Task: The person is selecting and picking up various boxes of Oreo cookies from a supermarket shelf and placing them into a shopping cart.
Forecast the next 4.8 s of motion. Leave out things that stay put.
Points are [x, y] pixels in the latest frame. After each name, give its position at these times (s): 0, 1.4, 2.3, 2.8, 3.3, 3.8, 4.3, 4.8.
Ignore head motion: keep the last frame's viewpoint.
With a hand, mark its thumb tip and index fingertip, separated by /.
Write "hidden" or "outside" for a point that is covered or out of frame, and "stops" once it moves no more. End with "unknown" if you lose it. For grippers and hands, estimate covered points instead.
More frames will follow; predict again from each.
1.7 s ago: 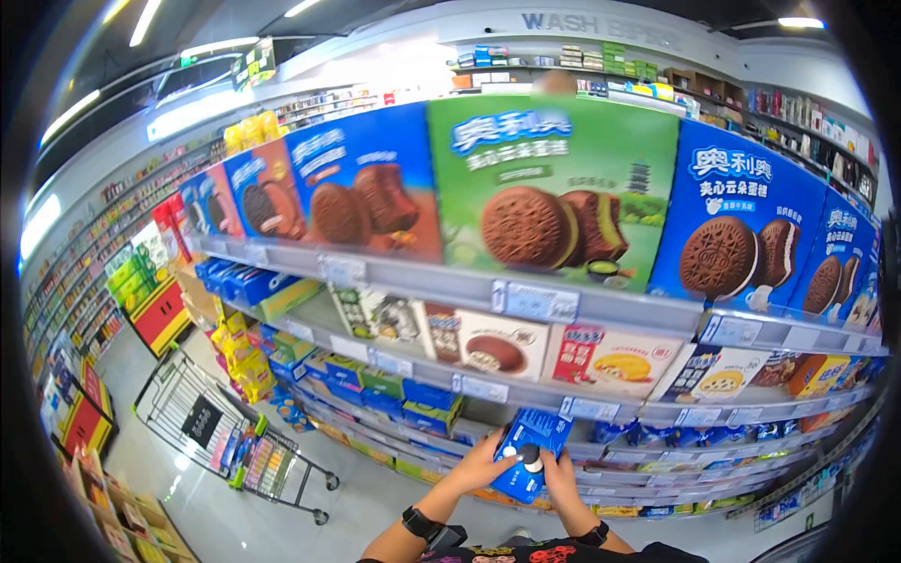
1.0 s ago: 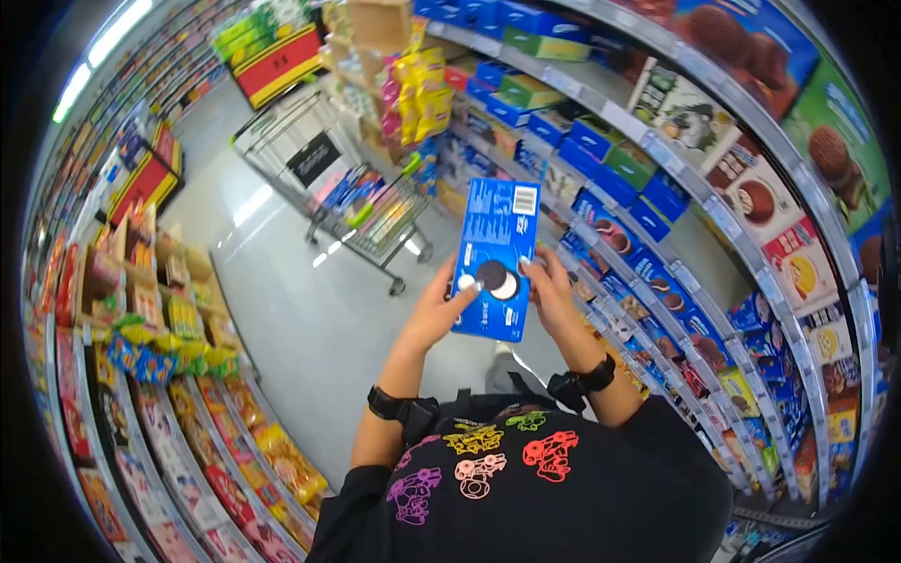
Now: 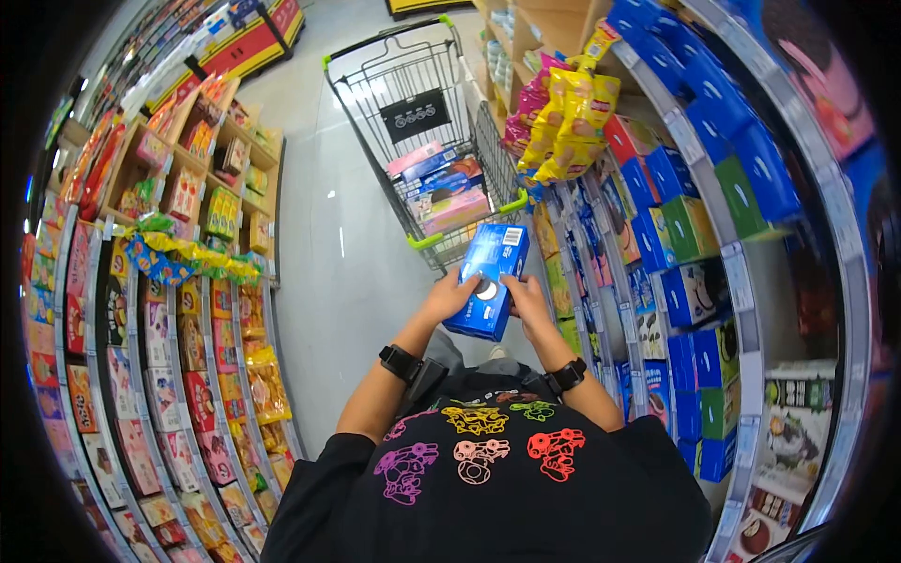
blue Oreo box: [487, 281] [456, 217] stops
green and blue matcha Oreo box: [718, 455] [718, 455] [718, 455] [718, 455] [708, 462] [692, 501] [643, 536] [601, 515]
left hand: [475, 276]/[468, 270] [438, 210]/[439, 220] [566, 395]/[570, 396] [647, 433]/[650, 433] [661, 455]/[670, 450] [687, 470]/[685, 479] [653, 509]/[653, 510] [601, 486]/[625, 454]
right hand: [504, 277]/[512, 276] [450, 203]/[463, 206] [557, 468]/[563, 464] [665, 488]/[668, 486] [696, 484]/[701, 476] [676, 525]/[689, 513] [629, 556]/[653, 541] [564, 551]/[601, 524]

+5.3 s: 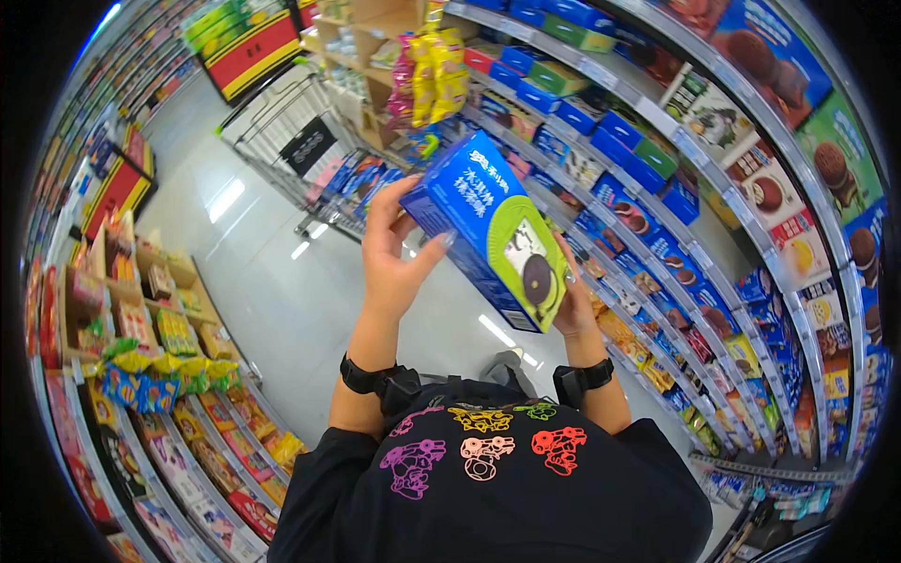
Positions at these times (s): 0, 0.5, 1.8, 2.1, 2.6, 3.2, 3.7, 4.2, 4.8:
green and blue matcha Oreo box: [489, 232] [357, 250] [360, 123] [366, 157] [363, 161] [363, 172] [383, 180] stops
left hand: [451, 236]/[417, 179] [292, 251]/[269, 210] [332, 112]/[350, 115] [358, 154]/[365, 158] [356, 161]/[362, 174] [363, 171]/[360, 175] [234, 52]/[245, 71] [251, 38]/[240, 63] [561, 1]/[576, 15]
right hand: [566, 276]/[548, 242] [438, 254]/[401, 263] [385, 122]/[386, 123] [365, 152]/[384, 152] [345, 167]/[366, 153] [353, 170]/[363, 163] [268, 111]/[284, 88] [181, 127]/[232, 127] [657, 58]/[654, 53]

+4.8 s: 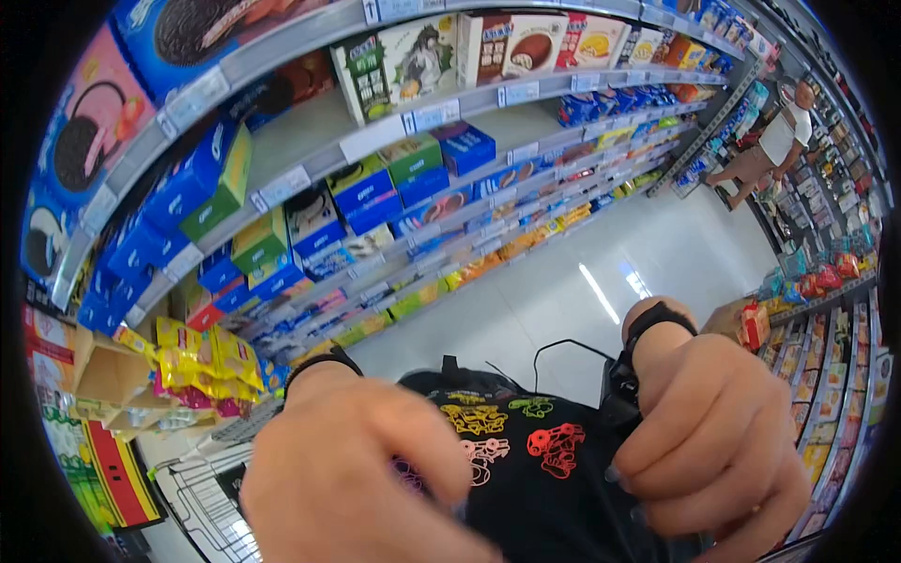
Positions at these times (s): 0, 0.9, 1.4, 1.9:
purple and blue Oreo box: [465, 148] [473, 151] [512, 162] [533, 285]
left hand: outside [465, 169]/[470, 174] [518, 179]/[496, 175] [539, 306]/[509, 296]
right hand: [697, 555]/[686, 554] [484, 144]/[476, 158] [552, 197]/[533, 194] [555, 297]/[533, 288]

